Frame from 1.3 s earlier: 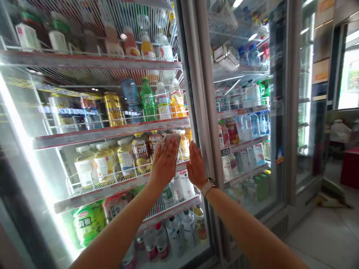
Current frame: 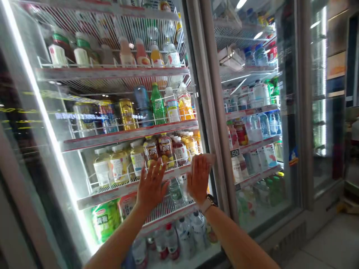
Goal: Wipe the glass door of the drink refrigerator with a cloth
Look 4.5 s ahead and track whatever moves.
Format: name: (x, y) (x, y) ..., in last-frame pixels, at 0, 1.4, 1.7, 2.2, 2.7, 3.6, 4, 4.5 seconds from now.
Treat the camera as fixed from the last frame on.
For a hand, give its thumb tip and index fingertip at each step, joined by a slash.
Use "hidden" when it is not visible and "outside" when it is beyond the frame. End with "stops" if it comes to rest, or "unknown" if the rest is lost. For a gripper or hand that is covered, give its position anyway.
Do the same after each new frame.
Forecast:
small whitish cloth: (205, 161) (195, 156) (175, 132) (179, 207) (152, 137) (97, 162) (98, 212) (83, 190)
left hand: (169, 179)/(166, 163) (170, 181)/(165, 165) (170, 182)/(165, 166) (109, 195)/(92, 180) (99, 196)/(78, 183) (96, 201)/(77, 185) (77, 209)/(52, 197) unknown
right hand: (187, 170)/(195, 156) (189, 169)/(183, 156) (169, 145)/(163, 129) (180, 220)/(168, 218) (142, 155)/(132, 138) (93, 176)/(63, 164) (108, 228)/(75, 229) (93, 203)/(58, 202)

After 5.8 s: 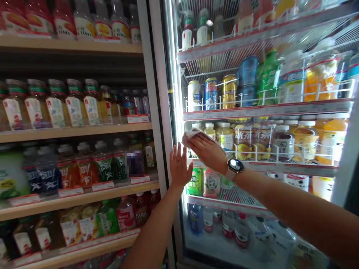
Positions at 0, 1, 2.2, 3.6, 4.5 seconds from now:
small whitish cloth: (192, 137) (197, 136) (201, 138) (197, 144) (207, 129)
right hand: (196, 149)/(183, 140) (204, 146)/(191, 138) (204, 150)/(194, 137) (201, 157)/(190, 145) (207, 143)/(197, 129)

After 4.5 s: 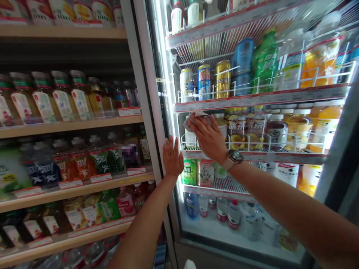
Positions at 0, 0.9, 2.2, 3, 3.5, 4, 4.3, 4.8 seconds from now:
small whitish cloth: (196, 121) (192, 149) (180, 125) (184, 144) (205, 144) (206, 143) (203, 144) (213, 130)
left hand: (181, 153)/(176, 139) (196, 162)/(187, 147) (196, 125)/(188, 110) (198, 148)/(189, 135) (226, 158)/(215, 138) (229, 162)/(210, 136) (198, 151)/(185, 134) (183, 151)/(173, 138)
right hand: (197, 135)/(186, 121) (206, 159)/(195, 143) (223, 155)/(219, 140) (221, 155)/(218, 139) (225, 154)/(217, 140) (220, 156)/(212, 139) (200, 163)/(200, 144) (223, 145)/(212, 125)

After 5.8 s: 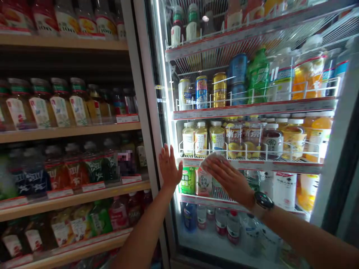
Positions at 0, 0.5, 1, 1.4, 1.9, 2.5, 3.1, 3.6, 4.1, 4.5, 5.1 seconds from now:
small whitish cloth: (214, 162) (191, 138) (189, 178) (193, 154) (192, 161) (190, 141) (188, 167) (185, 154) (169, 171) (187, 166) (199, 202)
left hand: (181, 160)/(171, 147) (181, 161)/(170, 148) (179, 163)/(170, 148) (180, 162)/(171, 148) (180, 161)/(171, 148) (180, 161)/(171, 148) (181, 165)/(172, 150) (180, 174)/(173, 159) (163, 175)/(151, 160) (182, 166)/(175, 150) (184, 166)/(175, 151)
right hand: (220, 177)/(204, 168) (200, 147)/(184, 136) (192, 189)/(179, 180) (200, 164)/(185, 156) (197, 175)/(183, 165) (197, 153)/(183, 143) (195, 178)/(181, 169) (192, 163)/(178, 155) (170, 186)/(161, 179) (189, 175)/(177, 172) (205, 213)/(192, 207)

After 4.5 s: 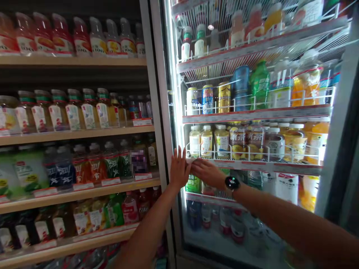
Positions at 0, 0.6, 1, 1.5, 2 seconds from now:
small whitish cloth: (195, 164) (205, 198) (196, 144) (208, 183) (243, 127)
left hand: (190, 164)/(184, 150) (192, 164)/(184, 150) (192, 164)/(184, 150) (202, 160)/(193, 145) (222, 152)/(220, 138)
right hand: (196, 173)/(186, 170) (211, 208)/(198, 202) (204, 150)/(191, 144) (213, 194)/(202, 187) (248, 138)/(235, 127)

